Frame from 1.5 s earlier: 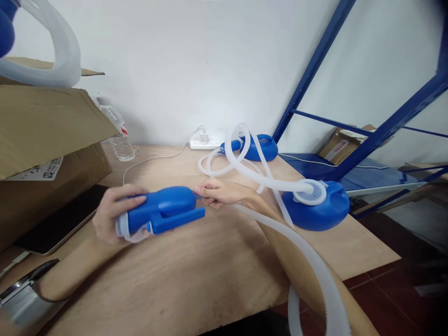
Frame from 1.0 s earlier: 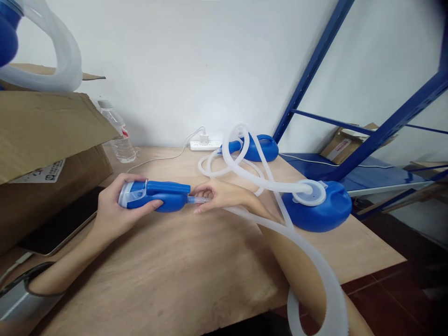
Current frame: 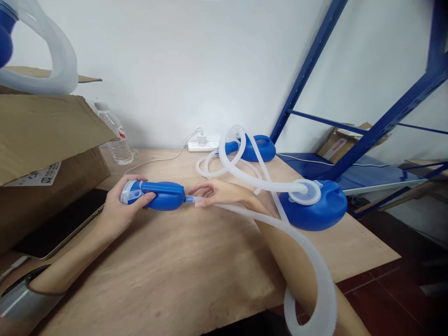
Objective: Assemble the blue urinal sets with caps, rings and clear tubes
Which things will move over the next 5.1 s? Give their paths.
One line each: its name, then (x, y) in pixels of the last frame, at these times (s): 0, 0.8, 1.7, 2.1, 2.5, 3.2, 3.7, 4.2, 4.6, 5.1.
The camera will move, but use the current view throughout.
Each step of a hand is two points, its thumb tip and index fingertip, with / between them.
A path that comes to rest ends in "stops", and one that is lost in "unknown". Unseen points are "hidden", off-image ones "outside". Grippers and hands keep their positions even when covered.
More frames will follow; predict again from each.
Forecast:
blue urinal funnel with handle and cap: (157, 195) (156, 195) (157, 195) (158, 195) (159, 197) (158, 197) (161, 199) (164, 202) (161, 206) (169, 226)
clear corrugated tube: (311, 252) (311, 247) (313, 246) (313, 246) (314, 247) (314, 246) (312, 247) (309, 250) (296, 254) (275, 257)
left hand: (155, 191)/(145, 182) (154, 191)/(143, 182) (155, 192)/(144, 183) (156, 191)/(145, 183) (157, 193)/(146, 184) (155, 197)/(143, 184) (158, 201)/(146, 187) (159, 203)/(148, 188) (156, 213)/(145, 194) (159, 240)/(152, 228)
right hand: (193, 206)/(187, 196) (193, 188)/(195, 187) (196, 191)/(198, 207) (197, 189)/(199, 196) (207, 196)/(204, 198) (195, 188)/(198, 194) (195, 192)/(206, 200) (194, 197)/(201, 204) (185, 195)/(188, 198) (187, 203)/(190, 203)

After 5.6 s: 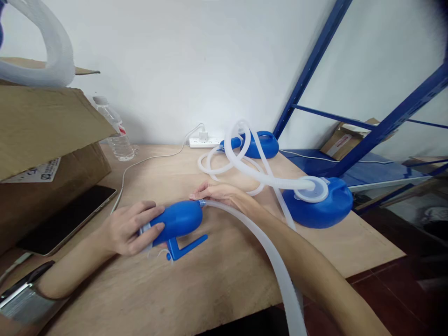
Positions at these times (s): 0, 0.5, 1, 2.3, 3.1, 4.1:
blue urinal funnel with handle and cap: (173, 221) (172, 215) (170, 216) (168, 203) (161, 194) (167, 196)
clear corrugated tube: (274, 256) (286, 253) (290, 256) (321, 253) (305, 263) (303, 260)
left hand: (162, 231)/(160, 226) (161, 236)/(156, 219) (160, 233)/(157, 215) (158, 205)/(153, 190) (149, 180)/(148, 191) (159, 187)/(154, 189)

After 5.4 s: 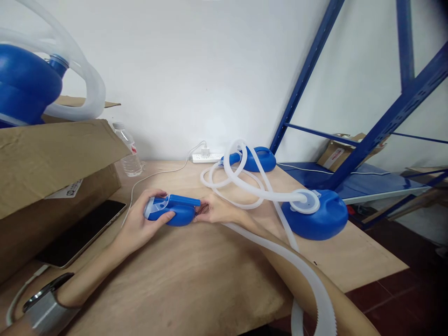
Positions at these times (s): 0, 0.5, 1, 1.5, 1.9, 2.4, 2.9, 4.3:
clear corrugated tube: (305, 267) (306, 266) (303, 269) (302, 264) (305, 266) (300, 272) (294, 273) (291, 273)
left hand: (171, 208)/(164, 193) (170, 203)/(157, 185) (166, 198)/(156, 184) (164, 199)/(161, 184) (168, 202)/(163, 191) (162, 216)/(165, 196) (169, 210)/(168, 199) (172, 205)/(175, 200)
right hand: (190, 222)/(193, 216) (191, 221)/(193, 214) (188, 218)/(194, 212) (197, 213)/(199, 208) (195, 216)/(198, 210) (190, 239)/(177, 191) (190, 228)/(175, 196) (192, 224)/(178, 196)

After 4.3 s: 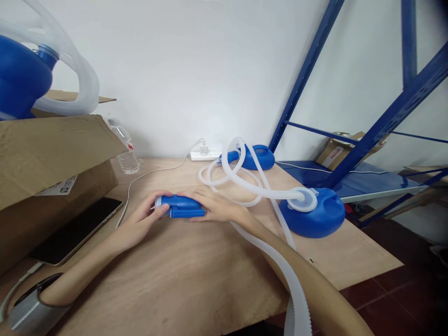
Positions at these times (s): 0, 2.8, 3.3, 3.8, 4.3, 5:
blue urinal funnel with handle and cap: (179, 206) (171, 201) (213, 209) (265, 181) (272, 174) (267, 166)
large blue urinal jug: (312, 212) (312, 212) (299, 202) (299, 203) (304, 190) (307, 187)
clear corrugated tube: (287, 271) (258, 226) (261, 203) (256, 203) (242, 169) (253, 152)
left hand: (168, 203)/(171, 197) (157, 190)/(159, 191) (209, 220)/(194, 204) (268, 193)/(250, 181) (274, 184)/(279, 176) (264, 167)/(261, 168)
right hand: (188, 222)/(175, 194) (333, 238)/(327, 207) (286, 204)/(293, 178) (279, 220)/(304, 182) (271, 186)/(295, 163) (277, 172)/(291, 156)

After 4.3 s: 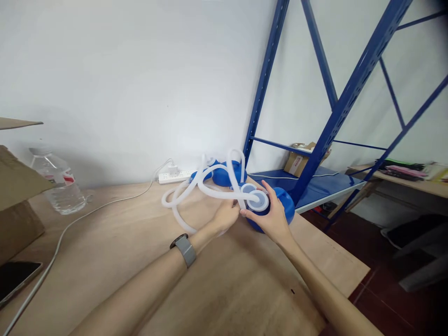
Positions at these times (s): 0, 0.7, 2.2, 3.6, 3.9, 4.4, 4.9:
blue urinal funnel with handle and cap: (239, 194) (237, 184) stops
clear corrugated tube: (210, 191) (222, 170) (231, 158) stops
blue urinal funnel with handle and white ring: (201, 175) (201, 175) (116, 250) (141, 247) (140, 255) (144, 256) (146, 254)
clear corrugated tube: (171, 203) (171, 203) (203, 256) (194, 285) (189, 294) (186, 297) (184, 299)
clear plastic cap with strap: hidden hidden hidden (184, 244) (183, 252) (184, 270) (184, 270)
left hand: (244, 204)/(248, 194) (235, 184)/(233, 185) (110, 271)/(113, 229) (114, 273)/(107, 268) (105, 283)/(106, 278) (100, 280)/(103, 279) (95, 275)/(101, 273)
right hand: (241, 207)/(260, 180) (247, 189)/(258, 171) (189, 213)/(190, 193) (184, 237)/(171, 214) (159, 265)/(161, 219) (157, 264)/(161, 233) (157, 260)/(163, 232)

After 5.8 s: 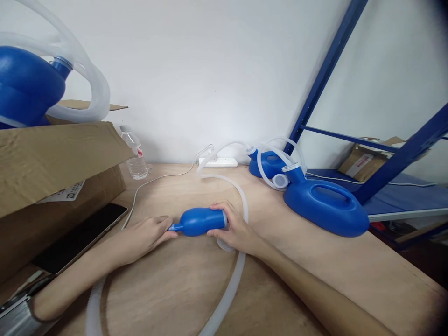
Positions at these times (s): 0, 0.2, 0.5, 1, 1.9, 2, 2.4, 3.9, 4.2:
blue urinal funnel with handle and white ring: (201, 221) (200, 222) (199, 222) (222, 193) (185, 211) (184, 215) (166, 219) (160, 195) (160, 195)
clear corrugated tube: (240, 261) (240, 262) (240, 261) (244, 245) (294, 212) (294, 212) (294, 212) (294, 212) (229, 230)
large blue urinal jug: (264, 164) (264, 164) (264, 164) (264, 164) (264, 164) (264, 164) (264, 164) (266, 163) (247, 164)
clear plastic cap with strap: (225, 245) (225, 244) (227, 237) (231, 225) (211, 226) (212, 234) (217, 210) (192, 190) (192, 190)
left hand: (177, 231)/(168, 236) (178, 232)/(168, 243) (175, 234)/(157, 249) (165, 214)/(165, 206) (194, 224)/(181, 197) (192, 229)/(184, 202) (171, 233)/(167, 202) (165, 227)/(172, 206) (165, 224)/(166, 203)
right hand: (206, 233)/(209, 209) (206, 235)/(208, 211) (205, 237)/(208, 214) (232, 198)/(236, 185) (204, 229)/(210, 238) (203, 238)/(209, 247) (218, 211)/(224, 223) (240, 152)/(248, 147) (223, 145)/(223, 151)

